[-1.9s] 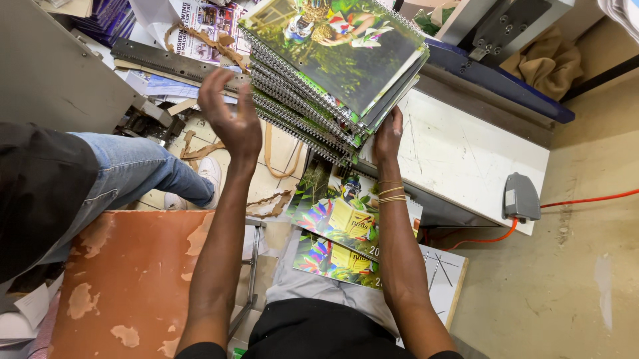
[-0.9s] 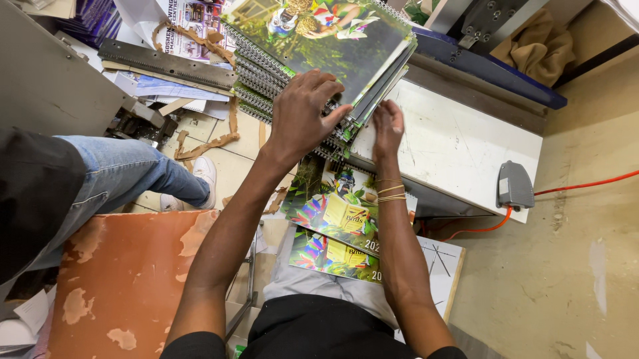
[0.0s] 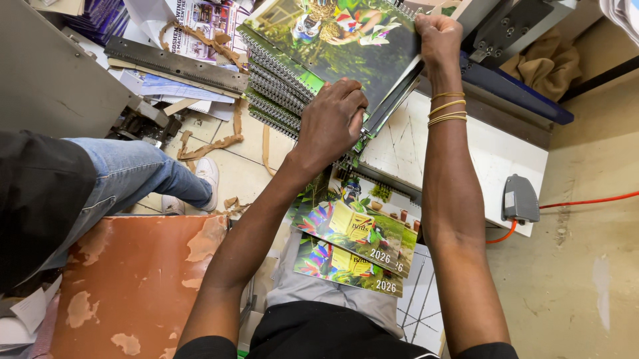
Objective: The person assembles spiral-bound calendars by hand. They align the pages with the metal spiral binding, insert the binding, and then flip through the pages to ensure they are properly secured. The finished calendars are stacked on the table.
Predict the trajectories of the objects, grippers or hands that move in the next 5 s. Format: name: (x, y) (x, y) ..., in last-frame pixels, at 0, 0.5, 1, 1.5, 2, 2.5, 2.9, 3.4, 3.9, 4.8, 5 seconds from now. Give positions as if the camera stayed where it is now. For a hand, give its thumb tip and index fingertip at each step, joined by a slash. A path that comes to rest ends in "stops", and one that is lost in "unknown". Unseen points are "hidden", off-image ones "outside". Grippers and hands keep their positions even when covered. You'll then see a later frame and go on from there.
spiral-bound photo calendar: (334, 35) (355, 37) (574, 129) (567, 135) (472, 164) (542, 207) (520, 187) (516, 189) (518, 191) (447, 161) (446, 160)
left hand: (360, 112)/(364, 106) (369, 120)/(372, 114) (455, 131)/(430, 59) (488, 160)/(491, 146) (497, 228)/(497, 197) (509, 170)/(514, 155) (486, 152)/(489, 151) (478, 155)/(486, 154) (478, 161)/(487, 156) (425, 118)/(430, 111) (425, 116)/(428, 112)
right hand: (419, 14)/(419, 30) outside outside (617, 81)/(629, 73) (496, 163)/(494, 145) (553, 184)/(546, 172) (525, 170)/(517, 162) (518, 180)/(525, 174) (529, 182)/(536, 185) (465, 133)/(463, 130) (466, 132)/(463, 129)

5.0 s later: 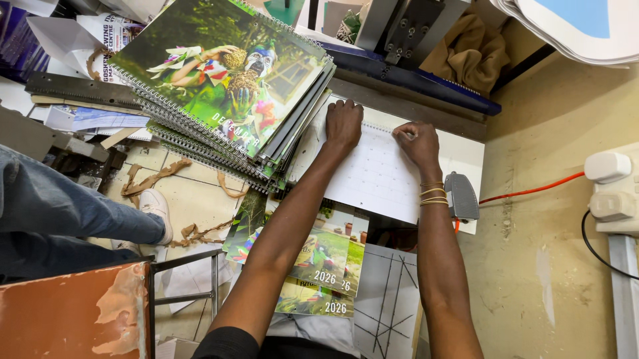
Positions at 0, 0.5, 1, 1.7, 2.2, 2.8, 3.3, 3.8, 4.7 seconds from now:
spiral-bound photo calendar: (375, 168) (376, 167) (375, 162) (367, 125) (368, 121) (366, 119) (365, 120) (366, 119) (370, 119)
left hand: (354, 122)/(357, 117) (357, 122)/(358, 122) (359, 122)/(363, 119) (352, 113)/(365, 96) (357, 104)/(358, 85) (356, 96)/(352, 76) (358, 90)/(349, 75) (359, 134)/(362, 120) (349, 156)/(356, 141)
right hand: (394, 135)/(392, 132) (395, 133)/(392, 131) (393, 131)/(396, 131) (393, 95)/(391, 98) (388, 101)/(391, 93) (376, 101)/(387, 88) (370, 99)/(390, 88) (369, 98)/(387, 90) (341, 179)/(351, 163)

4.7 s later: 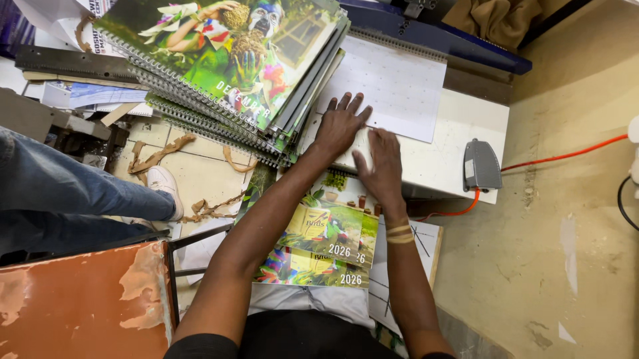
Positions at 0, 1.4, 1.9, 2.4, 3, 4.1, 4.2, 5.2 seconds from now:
spiral-bound photo calendar: (384, 85) (383, 86) (385, 82) (466, 91) (378, 84) stops
left hand: (361, 126)/(369, 110) (356, 125)/(368, 110) (370, 115)/(375, 103) (344, 158)/(352, 151) (355, 146)/(371, 135) (354, 119)/(356, 117) (353, 119)/(355, 118) (347, 121)/(358, 119)
right hand: (354, 152)/(365, 134) (487, 135)/(492, 132) (388, 115)/(377, 108) (490, 144)/(495, 133) (371, 122)/(364, 107) (378, 128)/(380, 117) (377, 128)/(380, 117) (450, 135)/(468, 124)

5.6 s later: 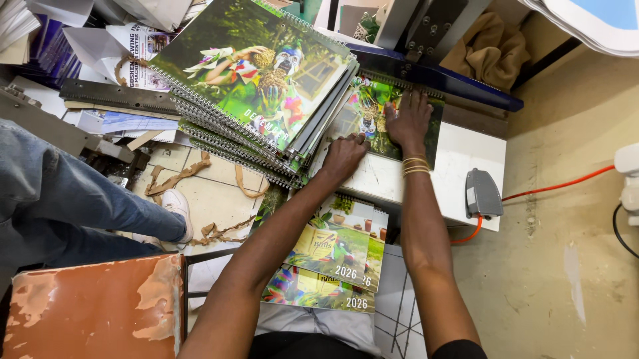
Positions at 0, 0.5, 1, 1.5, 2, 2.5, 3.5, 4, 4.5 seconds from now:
spiral-bound photo calendar: (385, 118) (383, 116) (387, 120) (390, 121) (388, 117) (390, 116) (410, 128) (480, 229) (477, 236)
left hand: (357, 149)/(367, 147) (358, 148)/(366, 146) (359, 148)/(366, 146) (361, 147)/(367, 145) (358, 148)/(366, 146) (357, 148)/(366, 145) (377, 151)/(381, 143) (418, 208)/(417, 194) (407, 213)/(415, 201)
right hand: (386, 105)/(406, 95) (410, 105)/(431, 95) (372, 97)/(388, 85) (362, 92)/(369, 79) (469, 168)/(478, 161) (477, 172)/(484, 165) (406, 164)/(420, 168) (434, 239)/(423, 246) (421, 243)/(422, 224)

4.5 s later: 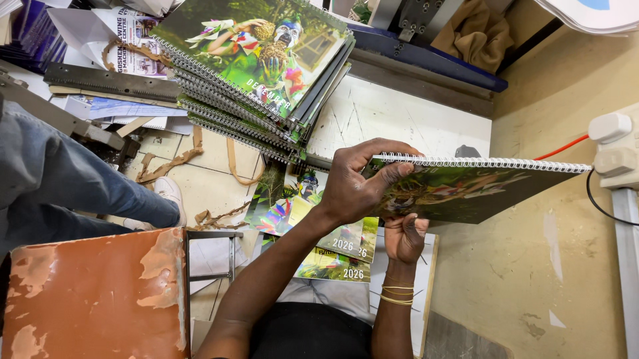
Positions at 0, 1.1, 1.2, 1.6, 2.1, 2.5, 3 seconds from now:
spiral-bound photo calendar: (467, 189) (363, 192) (364, 192) (364, 191) (361, 193) (357, 197) (358, 198)
left hand: (406, 161)/(414, 149) (400, 149)/(400, 136) (403, 148)/(402, 136) (402, 144)/(402, 134) (398, 141)/(398, 128) (389, 148)/(389, 135) (401, 154)/(401, 136)
right hand: (415, 207)/(415, 189) (368, 221)/(376, 203) (369, 221)/(377, 202) (369, 225)/(378, 207) stops

